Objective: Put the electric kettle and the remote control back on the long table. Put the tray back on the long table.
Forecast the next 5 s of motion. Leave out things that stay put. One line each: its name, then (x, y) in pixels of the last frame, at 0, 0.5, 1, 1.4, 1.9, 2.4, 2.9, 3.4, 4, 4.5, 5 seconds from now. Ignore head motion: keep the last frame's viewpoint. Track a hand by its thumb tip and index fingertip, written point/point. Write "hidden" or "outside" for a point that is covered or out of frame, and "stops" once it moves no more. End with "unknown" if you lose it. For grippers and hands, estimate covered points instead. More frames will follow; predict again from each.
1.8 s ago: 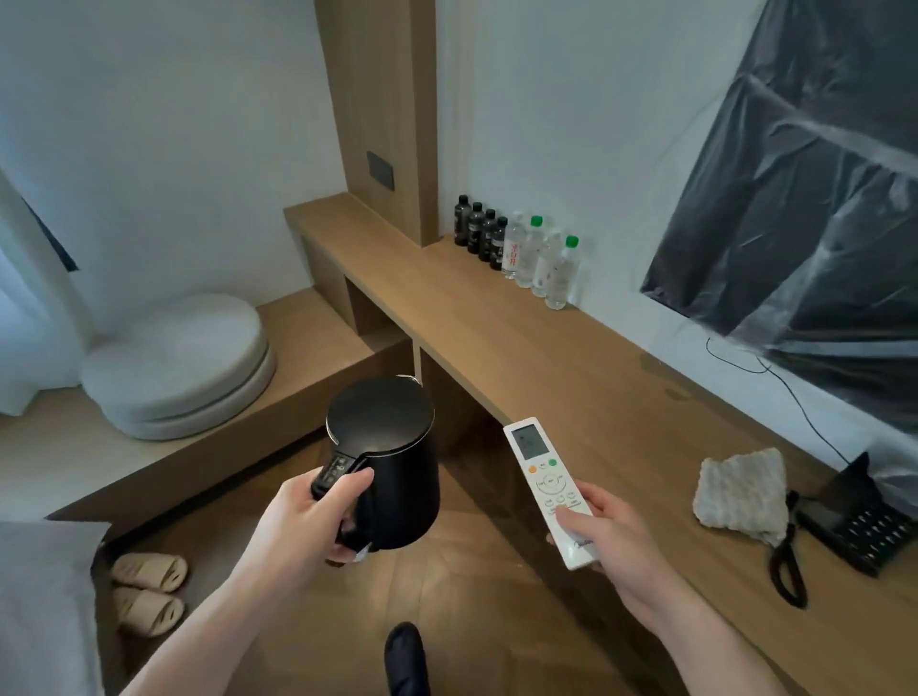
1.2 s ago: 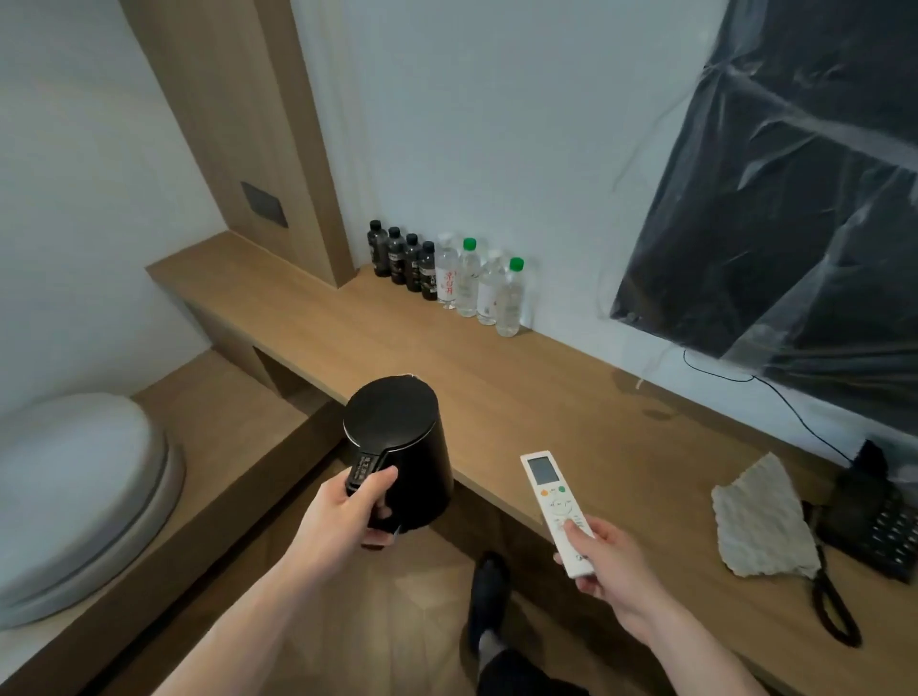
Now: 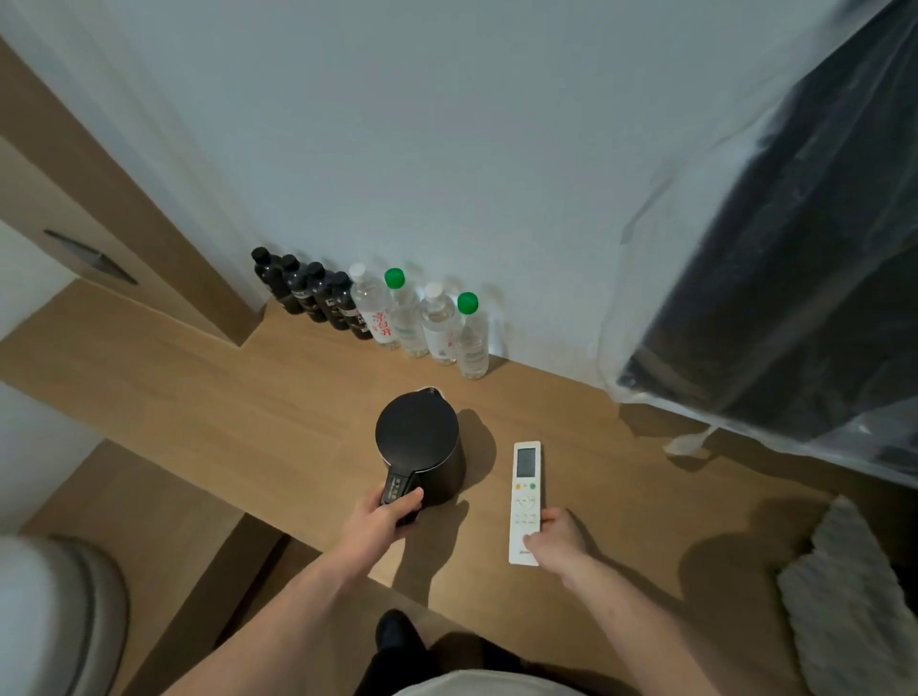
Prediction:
left hand: (426, 496)/(409, 487) (425, 506)/(409, 498) (411, 635)/(391, 564) outside outside unknown
right hand: (531, 541)/(537, 521) (519, 553)/(529, 529) (502, 604)/(510, 557) outside outside unknown

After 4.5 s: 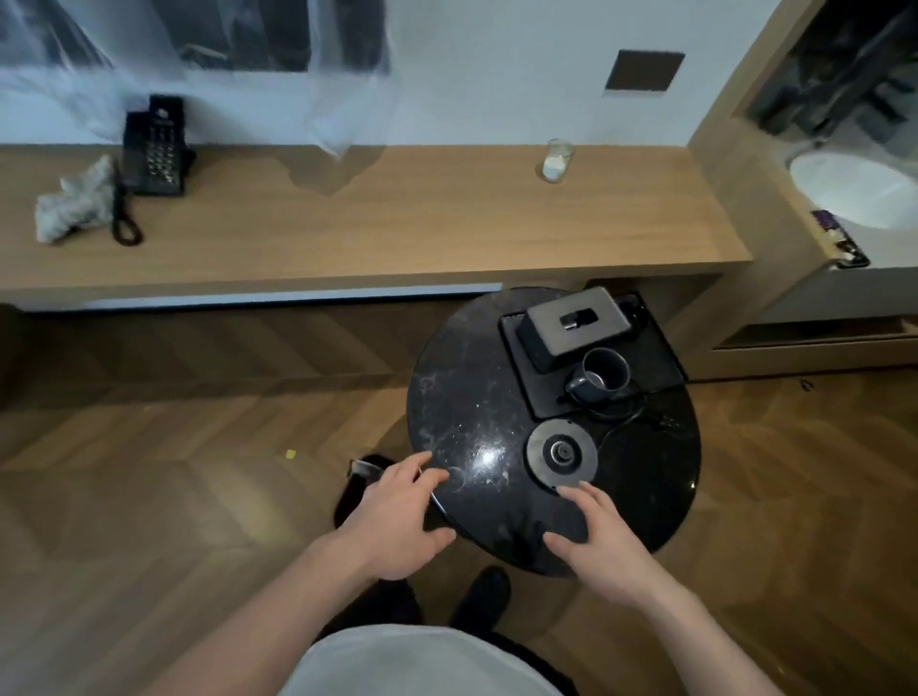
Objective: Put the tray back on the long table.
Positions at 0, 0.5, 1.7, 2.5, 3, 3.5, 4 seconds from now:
round black kettle base with cord: (561, 453) (561, 453) (588, 438) (613, 429) (584, 445) (585, 386) (620, 277)
left hand: (455, 527)/(447, 463) (502, 523)/(482, 476) (588, 468)/(543, 446) (649, 476)/(579, 419) (569, 450)/(556, 444) (576, 363)/(563, 373) (612, 243)/(604, 250)
right hand: (544, 529)/(558, 484) (613, 465)/(627, 439) (651, 371)/(651, 368) (662, 357)/(663, 358) (657, 315)/(630, 310) (693, 274)/(669, 294) (667, 299)/(634, 305)

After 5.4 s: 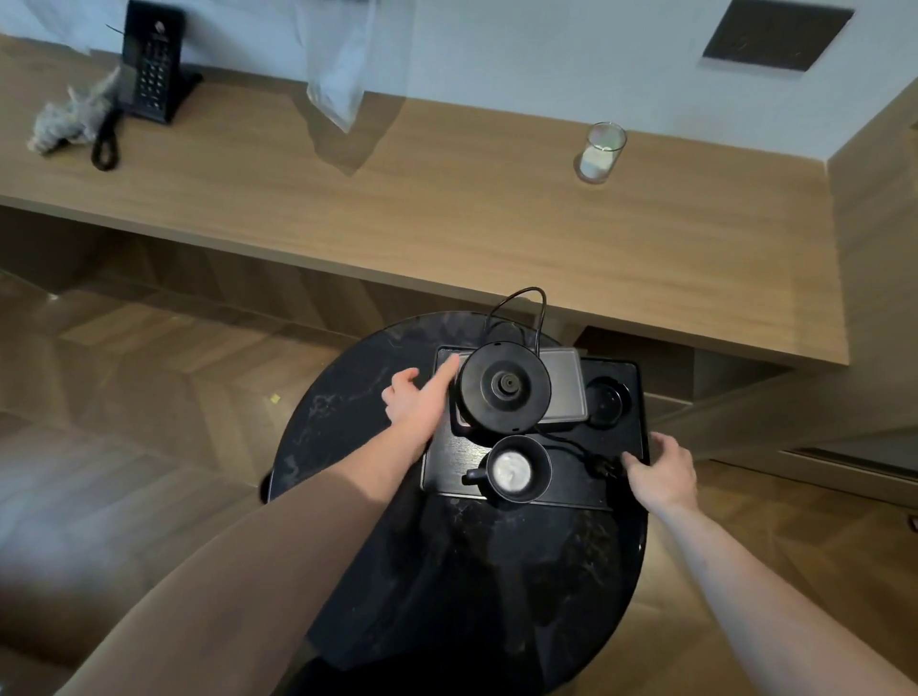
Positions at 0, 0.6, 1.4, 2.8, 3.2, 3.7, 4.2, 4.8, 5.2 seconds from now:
round black kettle base with cord: (503, 387) (503, 387) (248, 434) outside outside outside outside outside outside
black tray with tissue box and mug: (536, 433) (525, 435) (297, 487) outside outside outside outside outside outside
left hand: (452, 360)/(417, 372) (423, 433)/(410, 421) (178, 535)/(179, 520) outside outside outside outside outside outside
right hand: (625, 453)/(649, 440) (635, 467)/(633, 440) (444, 456)/(439, 419) outside outside outside outside outside outside

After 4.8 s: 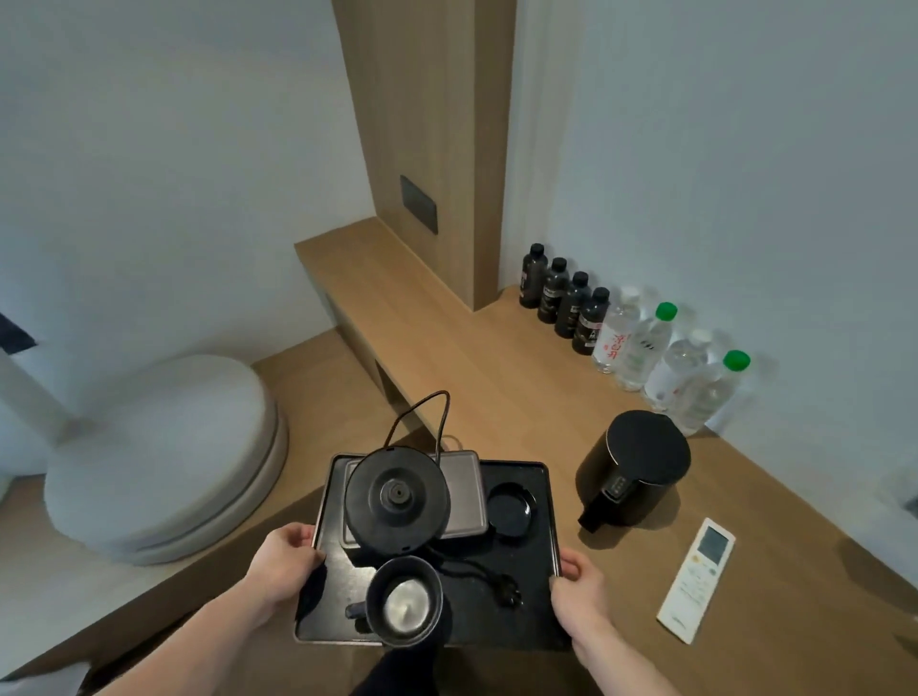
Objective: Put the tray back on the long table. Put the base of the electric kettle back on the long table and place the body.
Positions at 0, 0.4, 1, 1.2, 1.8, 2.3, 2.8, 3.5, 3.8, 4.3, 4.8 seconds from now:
round black kettle base with cord: (397, 499) (428, 407) (473, 376) (485, 371) (493, 361) (501, 350) (563, 238) outside outside (851, 450) (771, 543)
black tray with tissue box and mug: (433, 551) (442, 456) (475, 418) (483, 412) (490, 397) stops
left hand: (316, 563)/(324, 553) (359, 430)/(356, 430) (411, 377)/(414, 375) (429, 366)/(431, 362) (453, 349)/(457, 351) (494, 323)/(499, 322) (541, 189)/(553, 189) outside outside (800, 404)/(794, 407) (755, 517)/(743, 510)
right hand: (542, 568)/(549, 556) (534, 509)/(538, 491) (541, 481)/(547, 467) (541, 474)/(552, 468) (534, 464)/(545, 458) (491, 443)/(509, 441) (570, 353)/(637, 362) (659, 338)/(646, 340) outside outside outside

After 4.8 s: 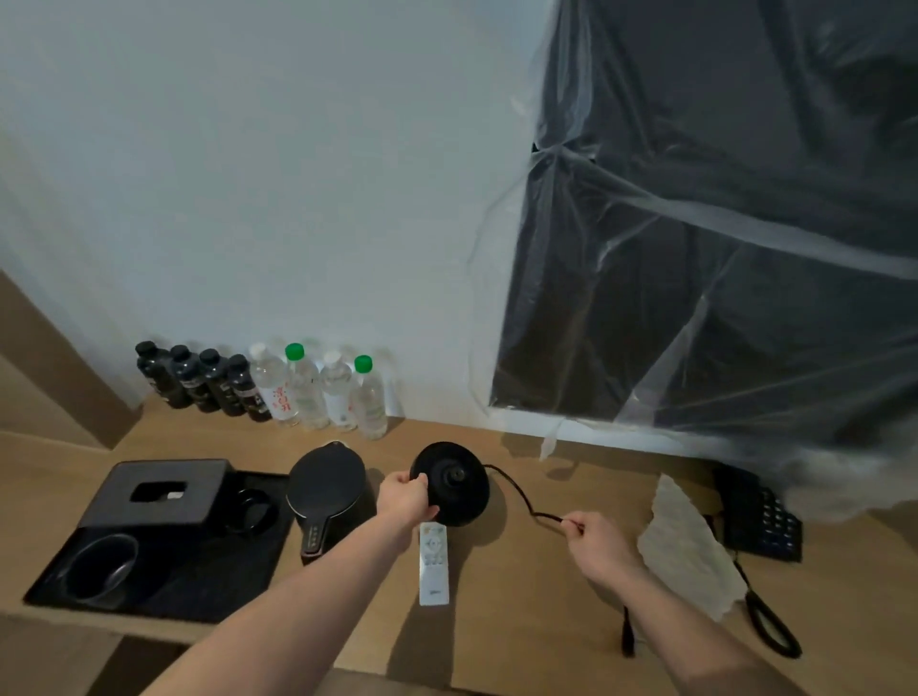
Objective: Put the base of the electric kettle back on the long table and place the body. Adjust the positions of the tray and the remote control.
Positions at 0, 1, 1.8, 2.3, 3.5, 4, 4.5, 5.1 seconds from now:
black electric kettle: (330, 495) (330, 495) (330, 495) (365, 508) (430, 423) (426, 419) stops
round black kettle base with cord: (450, 484) (429, 455) (396, 438) (396, 438) (396, 438) hidden hidden hidden
left hand: (423, 479)/(418, 478) (407, 445)/(398, 450) (287, 517)/(289, 512) (293, 504)/(294, 507) (419, 414)/(407, 395) (412, 397)/(406, 413) (406, 393)/(395, 412) (268, 579)/(267, 559)
right hand: (567, 522)/(554, 530) (532, 555)/(528, 527) (328, 574)/(339, 542) (392, 544)/(388, 536) (465, 458)/(450, 437) (461, 437)/(456, 421) (459, 425)/(466, 412) (418, 603)/(427, 559)

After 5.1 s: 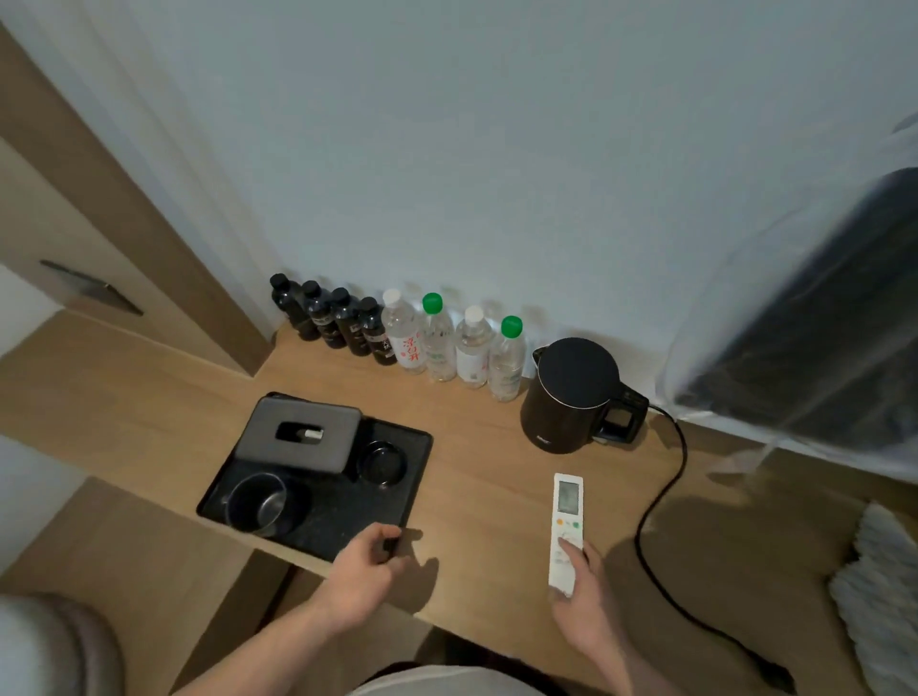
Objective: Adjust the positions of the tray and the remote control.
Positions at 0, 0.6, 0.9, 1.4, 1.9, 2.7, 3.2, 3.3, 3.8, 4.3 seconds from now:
white remote control: (567, 532) (567, 532) (567, 532) (567, 532) (567, 532) (567, 532) (564, 541) (563, 538) (720, 547) (829, 535)
black tray with tissue box and mug: (318, 478) (318, 478) (314, 484) (317, 457) (318, 431) (312, 420) stops
left hand: (411, 560)/(409, 536) (195, 545)/(197, 539) (208, 509)/(224, 516) (208, 471)/(233, 483) (215, 438)/(234, 455) (268, 439)/(268, 429) (407, 504)/(415, 495) (432, 501)/(436, 492) (523, 507)/(525, 497) (553, 495)/(553, 487)
right hand: (554, 597)/(562, 549) (433, 584)/(447, 538) (389, 570)/(412, 544) (368, 535)/(389, 515) (356, 506)/(389, 476) (487, 611)/(505, 571) (538, 593)/(590, 588) (543, 593)/(578, 583) (726, 592)/(722, 611) (817, 587)/(809, 595)

